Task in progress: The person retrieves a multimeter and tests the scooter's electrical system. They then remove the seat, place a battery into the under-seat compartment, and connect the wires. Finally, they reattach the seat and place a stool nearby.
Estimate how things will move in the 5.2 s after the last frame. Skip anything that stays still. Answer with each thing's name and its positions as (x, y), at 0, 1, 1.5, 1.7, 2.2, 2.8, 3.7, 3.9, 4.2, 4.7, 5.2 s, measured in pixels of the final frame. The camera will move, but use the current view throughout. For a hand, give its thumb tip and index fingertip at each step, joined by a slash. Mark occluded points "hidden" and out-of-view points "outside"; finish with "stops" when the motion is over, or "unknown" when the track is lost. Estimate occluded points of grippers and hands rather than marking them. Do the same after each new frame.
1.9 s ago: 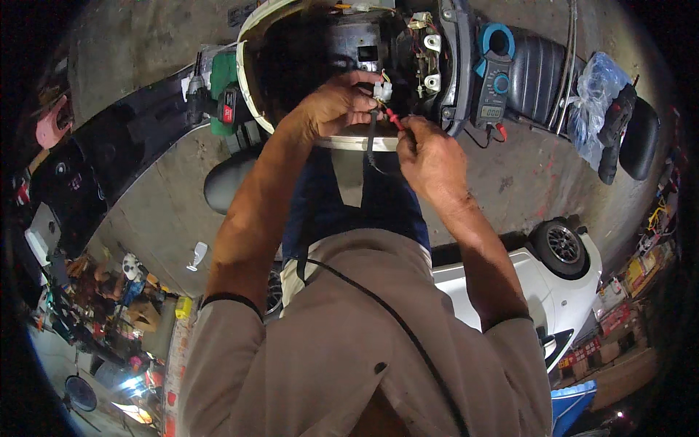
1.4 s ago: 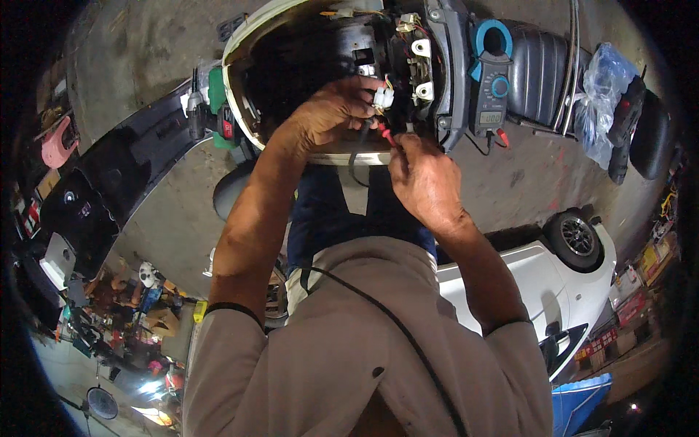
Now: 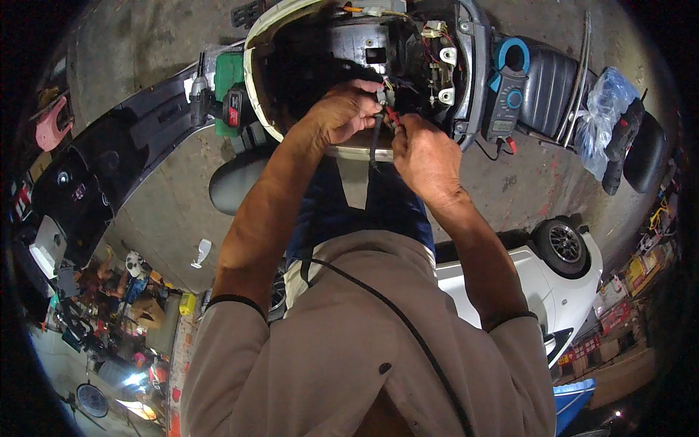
red multimeter probe: (393, 117) (383, 111) hidden hidden hidden (377, 132) (414, 131) (389, 133) (417, 126) (410, 121) (391, 118)
black multimeter probe: (377, 128) hidden hidden hidden hidden (360, 134) (385, 125) hidden hidden hidden hidden
left hand: (380, 107)/(385, 88) (374, 108)/(382, 93) (368, 107)/(370, 86) (368, 108)/(370, 91) (374, 106)/(378, 95) (373, 106)/(375, 92) (389, 97)/(389, 89) (392, 95)/(391, 89) (385, 90)/(387, 90) stops
right hand: (401, 132)/(405, 124) (377, 134)/(376, 127) (376, 136)/(375, 130) (377, 136)/(379, 127) (385, 139)/(390, 129) (451, 164)/(455, 159) (394, 151)/(405, 142) (377, 147)/(391, 138) (403, 141)/(406, 138) (399, 137)/(400, 139) (385, 134)/(391, 133)

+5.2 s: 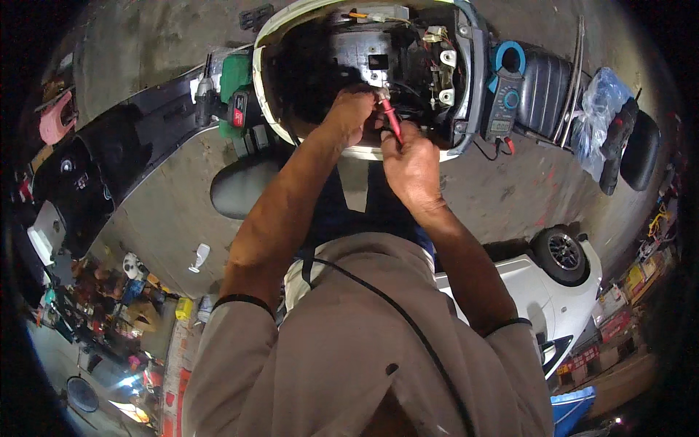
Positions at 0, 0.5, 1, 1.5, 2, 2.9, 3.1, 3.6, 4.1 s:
red multimeter probe: (392, 118) (408, 142) (429, 145) (414, 136) (391, 142) (381, 130) (386, 123) (389, 116) (386, 106)
right hand: (387, 134)/(392, 133) (416, 166)/(417, 154) (432, 166)/(436, 151) (425, 160)/(425, 148) (399, 162)/(406, 149) (383, 144)/(394, 130) (390, 137)/(400, 130) (397, 129)/(408, 127) (389, 118)/(404, 113)

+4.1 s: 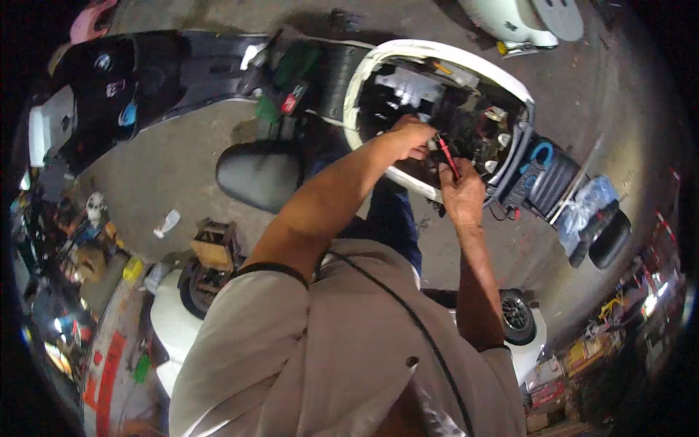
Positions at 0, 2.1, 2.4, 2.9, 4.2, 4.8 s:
black scooter seat: (260, 175) (260, 175) (260, 175) (255, 177) (186, 132) (187, 128)
left hand: (439, 134)/(436, 138) (189, 189)/(195, 189) (195, 164)/(200, 165) (218, 146)/(232, 152) (153, 131)/(150, 132) (166, 150)/(166, 155)
right hand: (448, 167)/(457, 166) (325, 213)/(344, 205) (303, 196)/(324, 194) (291, 186)/(300, 179) (212, 132)/(228, 125) (250, 163)/(272, 157)

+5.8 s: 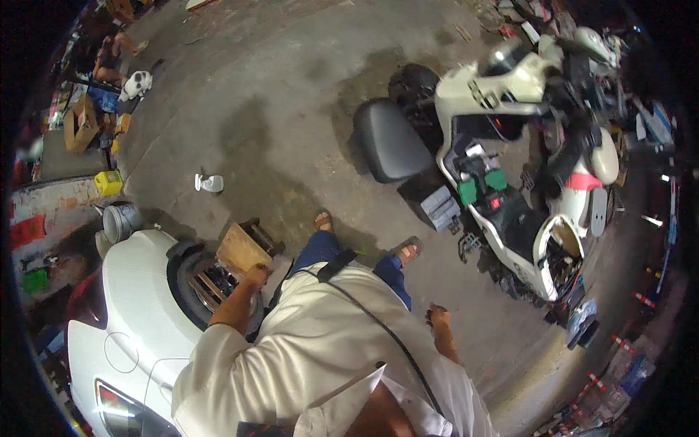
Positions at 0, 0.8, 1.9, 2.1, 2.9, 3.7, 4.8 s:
metal stool with round white top: hidden hidden outside outside outside outside (209, 90)
left hand: (281, 269)/(279, 267) (219, 148)/(218, 156) outside outside outside outside outside
right hand: (439, 306)/(437, 310) (395, 124)/(391, 131) (414, 41)/(417, 45) outside outside outside (184, 103)/(186, 99)

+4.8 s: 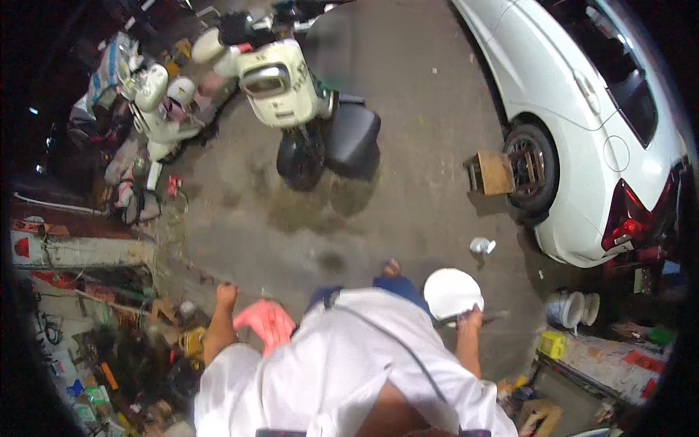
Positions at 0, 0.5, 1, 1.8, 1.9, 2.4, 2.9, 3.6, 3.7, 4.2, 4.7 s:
metal stool with round white top: (453, 295) (467, 227) (448, 106) (394, 76) (387, 77) (380, 89) (383, 88) (387, 91) (387, 91) (390, 96) (390, 100)
left hand: (244, 280)/(242, 277) (317, 219)/(312, 222) (344, 162)/(344, 169) (401, 101)/(404, 109) (412, 102)/(415, 109) (457, 71)/(461, 77) (400, 98)/(399, 103) (377, 96)/(375, 100) (365, 99)/(364, 105) (353, 102)/(356, 106) (365, 100)/(368, 101)
right hand: (479, 307)/(475, 309) (490, 220)/(490, 223) (465, 89)/(466, 91) (400, 52)/(403, 52) (394, 50)/(397, 50) (388, 49)/(388, 49) (380, 42)/(383, 44) stops

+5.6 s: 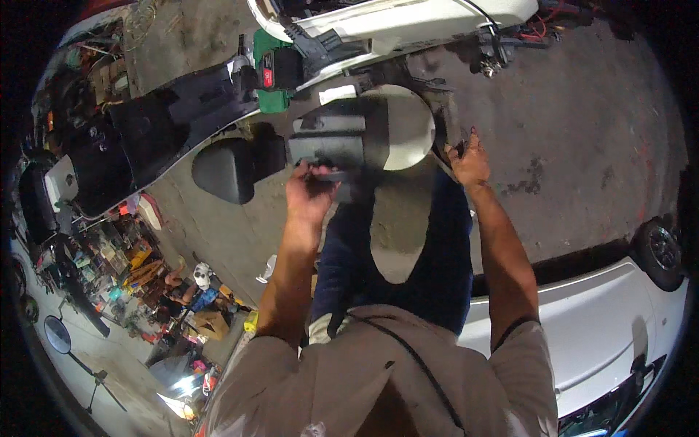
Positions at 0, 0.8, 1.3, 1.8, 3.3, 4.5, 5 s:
gray battery pack: (327, 147) (375, 129) (389, 125) (353, 137) (353, 134) (370, 110) (381, 129)
thick black power cable with plug: (322, 49) (322, 49) (322, 49) outside (366, 126) (376, 134) (341, 160)
left hand: (304, 163)/(307, 169) (351, 139)/(355, 133) (380, 140)/(391, 141) (310, 129)/(321, 124) (349, 138)/(344, 121) (353, 108)/(347, 103) (347, 181)/(347, 158)
right hand: (451, 150)/(476, 131) (507, 194)/(519, 182) (390, 28)/(409, 32) outside (375, 115)/(379, 114) (382, 154)/(397, 148) (332, 175)/(343, 155)

